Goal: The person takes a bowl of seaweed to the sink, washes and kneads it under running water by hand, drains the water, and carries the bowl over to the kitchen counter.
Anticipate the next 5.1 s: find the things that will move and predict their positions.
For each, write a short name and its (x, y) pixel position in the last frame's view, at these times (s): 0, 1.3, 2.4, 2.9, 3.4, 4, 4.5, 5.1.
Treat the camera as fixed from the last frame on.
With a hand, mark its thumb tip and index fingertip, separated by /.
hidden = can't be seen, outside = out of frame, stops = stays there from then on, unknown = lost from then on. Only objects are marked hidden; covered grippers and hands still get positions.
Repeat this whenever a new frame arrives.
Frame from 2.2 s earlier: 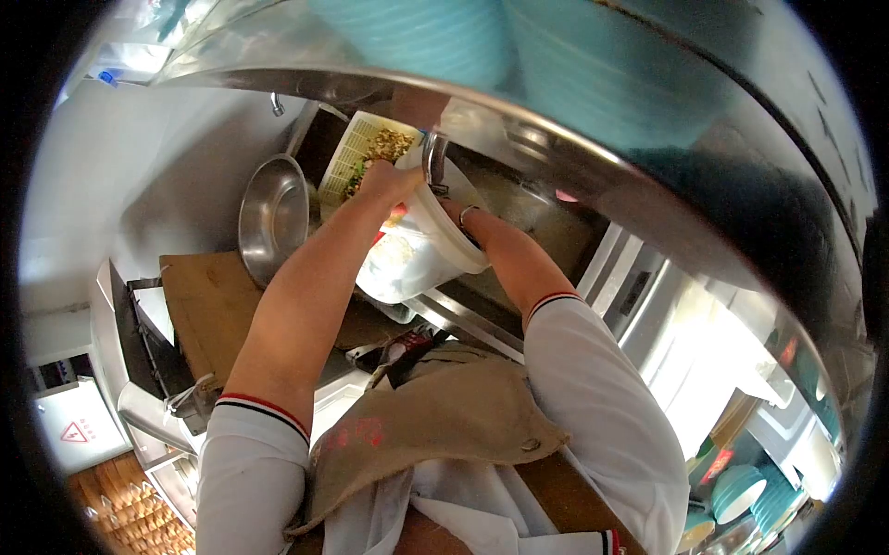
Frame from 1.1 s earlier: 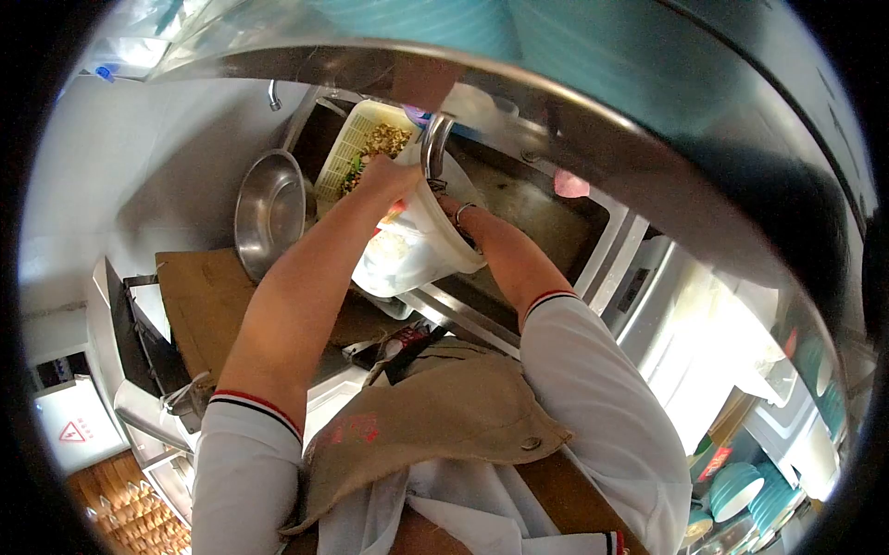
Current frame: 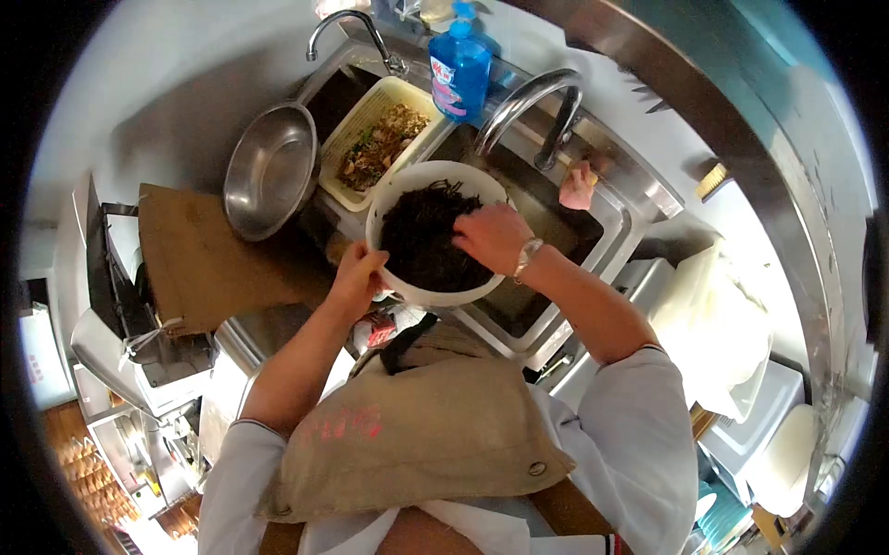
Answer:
left hand: (382, 252)/(379, 248) (381, 259)/(377, 252) (375, 258)/(380, 248) (376, 264)/(377, 246) (371, 269)/(372, 251) (371, 266)/(370, 254) (373, 260)/(371, 248) (375, 260)/(370, 251)
right hand: (459, 239)/(457, 227) (503, 199)/(506, 199) (470, 238)/(472, 236) (470, 233)/(469, 235) (463, 241)/(465, 239) (462, 238)/(463, 237) stops

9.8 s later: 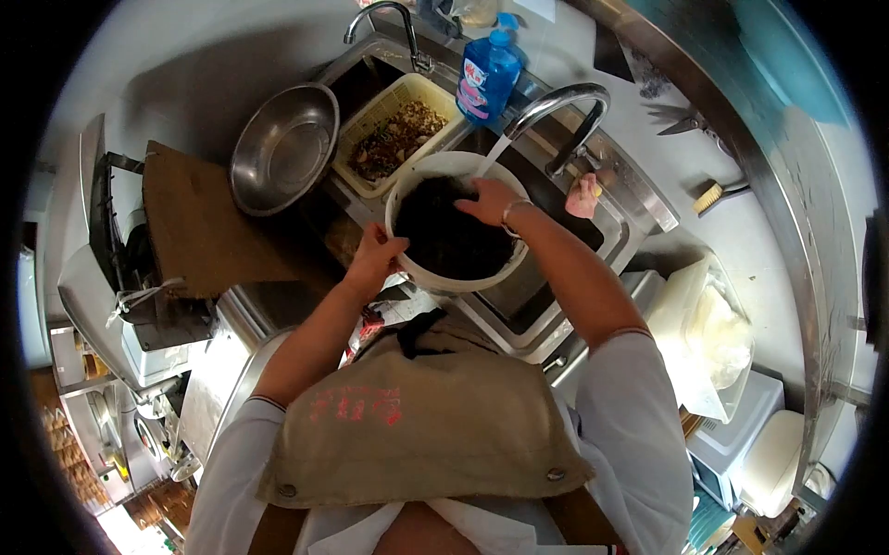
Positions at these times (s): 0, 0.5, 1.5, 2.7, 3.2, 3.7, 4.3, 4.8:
dark shredded seaweed: (450, 229) (462, 230) (461, 237) (456, 231) (464, 241) stops
right hand: (457, 204)/(470, 181) (428, 270)/(418, 252) (423, 243)/(420, 232) (450, 254)/(459, 220) (425, 238)/(430, 224) (494, 271)/(467, 252) (458, 227)/(457, 209) (457, 269)/(442, 255)

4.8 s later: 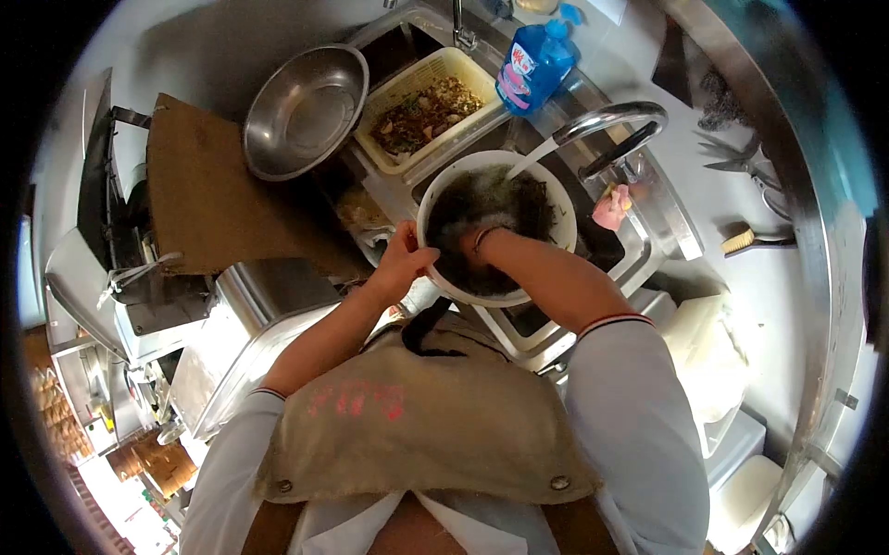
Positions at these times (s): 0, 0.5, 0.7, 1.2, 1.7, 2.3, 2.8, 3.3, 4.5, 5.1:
right hand: (474, 265)/(460, 247) (475, 260)/(473, 220) (484, 206)/(495, 176) (458, 243)/(448, 234) (513, 259)/(500, 247) (487, 242)/(471, 207) (450, 247)/(441, 229) (499, 233)/(504, 198) (480, 260)/(465, 242) (524, 230)/(514, 210)

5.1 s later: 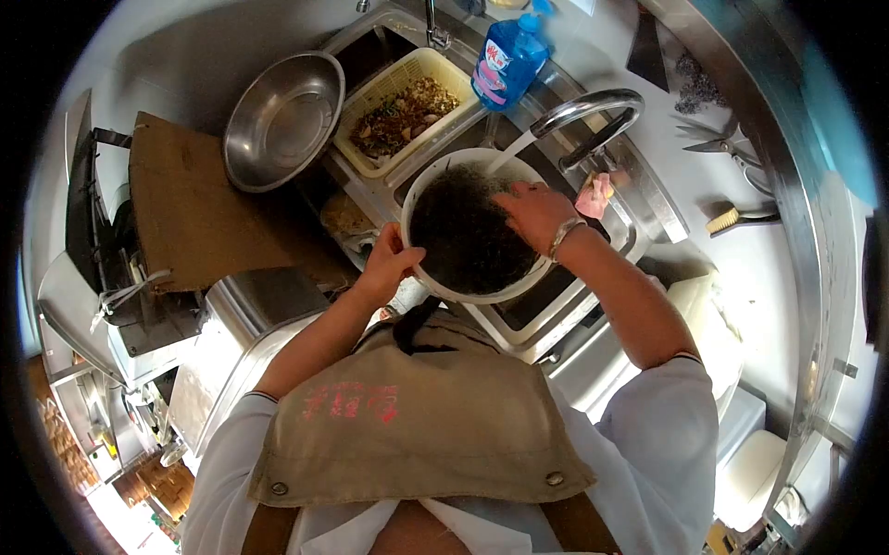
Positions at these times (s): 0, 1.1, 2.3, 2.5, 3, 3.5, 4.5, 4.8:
white plastic bucket: (479, 225) (481, 225) (487, 228) (487, 230) (481, 223) (468, 207) (510, 203) (510, 195)
dark shredded seaweed: (469, 232) (480, 227) (476, 234) (476, 237) (462, 225) (454, 208) (490, 203) (484, 194)
left hand: (421, 249)/(413, 233) (420, 250)/(413, 228) (427, 248)/(419, 229) (429, 249)/(419, 234) (427, 216)/(413, 207) (434, 182)/(413, 173) (526, 168)/(492, 156) (535, 161)/(501, 149)
right hand: (507, 224)/(497, 205) (597, 168)/(592, 167) (461, 227)/(457, 186) (461, 231)/(455, 188) (444, 218)/(441, 177) (428, 197)/(435, 155) (458, 182)/(475, 148) (444, 172)/(463, 140)

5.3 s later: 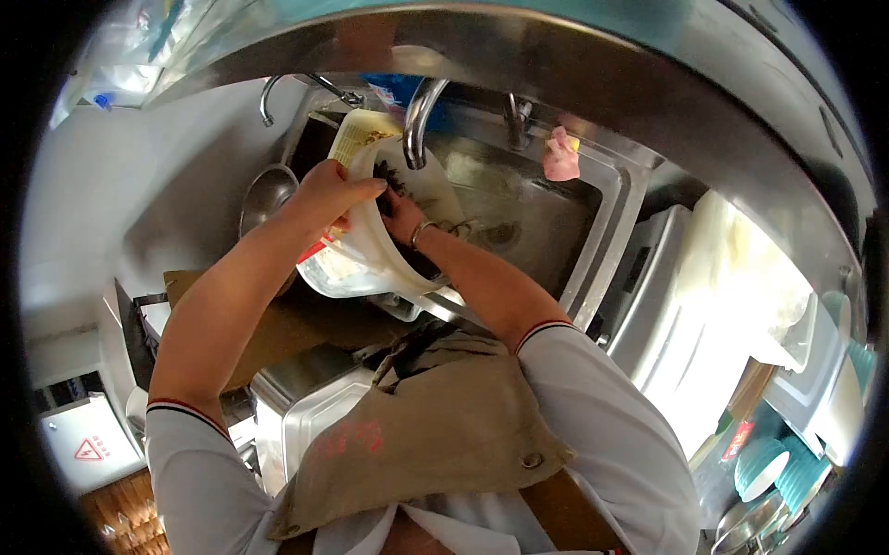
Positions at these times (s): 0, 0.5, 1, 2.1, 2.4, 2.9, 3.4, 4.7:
white plastic bucket: (381, 222) (374, 224) (365, 230) (381, 269) (379, 271) (383, 273) (377, 280) (420, 342)
dark shredded seaweed: (399, 211) (398, 213) hidden (384, 273) (383, 270) (387, 276) (369, 293) (423, 344)
left hand: (382, 182)/(357, 184) (389, 184)/(362, 183) (375, 181)/(355, 188) (335, 315)/(337, 301) (333, 316)/(338, 300) (343, 319)/(343, 306) (342, 315)/(342, 311) (348, 361)/(365, 333)
right hand: (376, 219)/(382, 186) (372, 215)/(377, 191) (365, 231)/(368, 214) (530, 232)/(534, 217) (520, 254)/(526, 239) (500, 217)/(496, 212) (382, 298)/(365, 273) (474, 329)/(492, 309)

